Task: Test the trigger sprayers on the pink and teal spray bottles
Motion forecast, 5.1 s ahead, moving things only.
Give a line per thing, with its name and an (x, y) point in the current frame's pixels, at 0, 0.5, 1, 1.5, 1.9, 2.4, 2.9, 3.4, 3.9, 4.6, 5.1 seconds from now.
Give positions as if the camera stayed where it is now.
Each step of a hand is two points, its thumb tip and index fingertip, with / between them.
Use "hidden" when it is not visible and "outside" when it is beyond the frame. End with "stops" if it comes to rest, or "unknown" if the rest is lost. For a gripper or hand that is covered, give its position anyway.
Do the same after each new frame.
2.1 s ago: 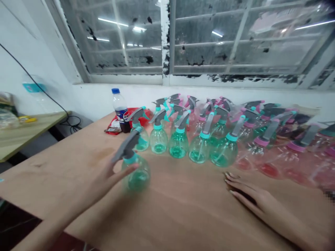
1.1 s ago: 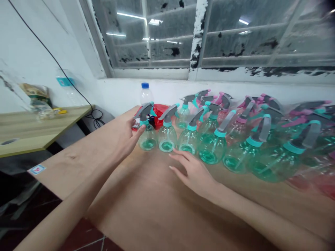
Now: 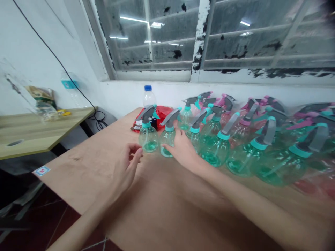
teal spray bottle with grey head: (169, 137) (192, 168) (263, 204) (291, 199) (288, 197) (286, 197) (272, 183) (265, 183) (267, 184) stops
left hand: (141, 149)/(143, 149) (197, 174)/(189, 149) (320, 200)/(305, 173) (315, 181)/(314, 167) (310, 179)/(313, 166) (306, 179)/(312, 169) (286, 162)/(288, 152) (290, 169)/(290, 156) (292, 169)/(292, 157) (292, 167)/(291, 156) (297, 167)/(296, 158)
right hand: (164, 144)/(172, 127) (190, 181)/(193, 155) (256, 240)/(250, 194) (297, 213)/(282, 191) (289, 213)/(273, 195) (288, 213)/(273, 195) (293, 212)/(275, 196) (293, 212)/(275, 195) (293, 211)/(274, 195) outside/(265, 219) outside

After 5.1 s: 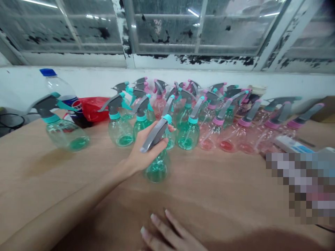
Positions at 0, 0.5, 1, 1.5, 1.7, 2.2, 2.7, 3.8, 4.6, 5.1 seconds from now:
teal spray bottle with grey head: (157, 157) (158, 156) (164, 153) (165, 153) (164, 153) (164, 153) (166, 154) stops
left hand: (169, 139)/(172, 132) (168, 141)/(173, 131) (173, 140)/(180, 129) (174, 139)/(180, 129) (173, 141)/(177, 135) (171, 144)/(179, 133) (176, 145)/(184, 136) (172, 149)/(182, 137) (171, 147)/(180, 140) (172, 148)/(181, 141)
right hand: outside outside/(150, 242) (189, 167)/(181, 164) (187, 171)/(182, 162) stops

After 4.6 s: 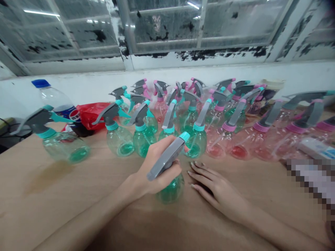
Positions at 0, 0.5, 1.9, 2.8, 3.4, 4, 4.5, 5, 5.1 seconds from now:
teal spray bottle with grey head: (170, 176) (170, 177) (170, 178) (170, 178) (170, 179) (172, 178) (162, 178) (80, 167) (84, 159)
left hand: (175, 164)/(186, 155) (176, 165)/(187, 156) (175, 166)/(183, 162) (176, 168)/(191, 154) (176, 168)/(185, 163) (192, 179)/(189, 143) (167, 177)/(159, 168) (71, 161)/(71, 154) (73, 152)/(73, 146)
right hand: (196, 185)/(188, 173) (196, 186)/(188, 174) (196, 186)/(188, 174) (196, 186)/(187, 174) (196, 185)/(187, 174) (196, 186)/(188, 174) (196, 187)/(188, 174) (193, 186)/(188, 177) (182, 185)/(178, 177)

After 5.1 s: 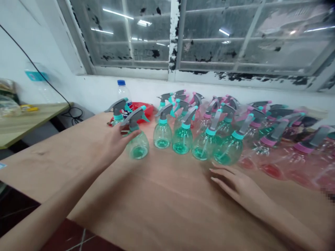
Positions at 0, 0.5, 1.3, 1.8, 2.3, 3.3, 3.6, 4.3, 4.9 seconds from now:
teal spray bottle with grey head: (137, 139) (142, 131) (142, 130) (142, 125) stops
teal spray bottle with grey head: (162, 130) (162, 130) (162, 131) (157, 149) (207, 181) (229, 173) (231, 172) (229, 173) (228, 173)
left hand: (140, 129)/(135, 126) (145, 123)/(140, 121) (143, 127)/(137, 118) (152, 156)/(144, 137) (238, 169)/(232, 151) (242, 162)/(251, 160) (243, 165)/(256, 157) (244, 165)/(256, 157) (240, 162)/(249, 160)
right hand: (216, 180)/(210, 174) (160, 146)/(164, 130) (158, 133)/(166, 122) (155, 155)/(161, 139) (203, 194)/(206, 174) (240, 190)/(231, 182) (240, 192)/(231, 181) stops

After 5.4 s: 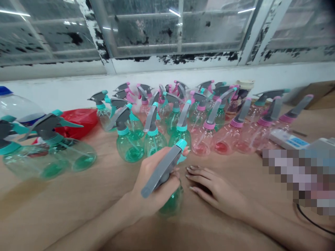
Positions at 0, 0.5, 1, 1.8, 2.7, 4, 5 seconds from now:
teal spray bottle with grey head: (168, 186) (168, 186) (167, 187) (167, 187) (166, 186) (168, 187) (97, 206)
left hand: (177, 172)/(190, 160) (177, 173)/(189, 161) (175, 175)/(182, 168) (177, 172)/(189, 161) (174, 172)/(184, 155) (177, 174)/(187, 160) (101, 183)/(108, 183)

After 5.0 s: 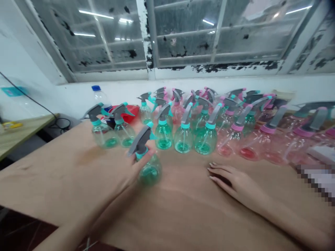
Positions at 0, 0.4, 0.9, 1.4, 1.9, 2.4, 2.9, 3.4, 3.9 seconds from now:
teal spray bottle with grey head: (148, 162) (133, 151) (139, 138) (141, 133) stops
darker teal spray bottle with grey head: (163, 131) (163, 131) (162, 133) (163, 134) (161, 145) (161, 155) (161, 157) (161, 157) (178, 167)
left hand: (151, 149)/(152, 152) (135, 143)/(136, 140) (142, 131)/(142, 128) (145, 125)/(144, 122) (142, 129)/(134, 117) (146, 131)/(135, 122) (144, 133)/(137, 121) (141, 143)/(137, 131) (195, 152)/(198, 136)
right hand: (214, 178)/(207, 172) (170, 145)/(173, 135) (154, 132)/(166, 117) (157, 134)/(166, 122) (154, 146)/(164, 135) (157, 160)/(165, 146) (153, 161)/(165, 147) (152, 163)/(166, 147) (167, 174)/(180, 153)

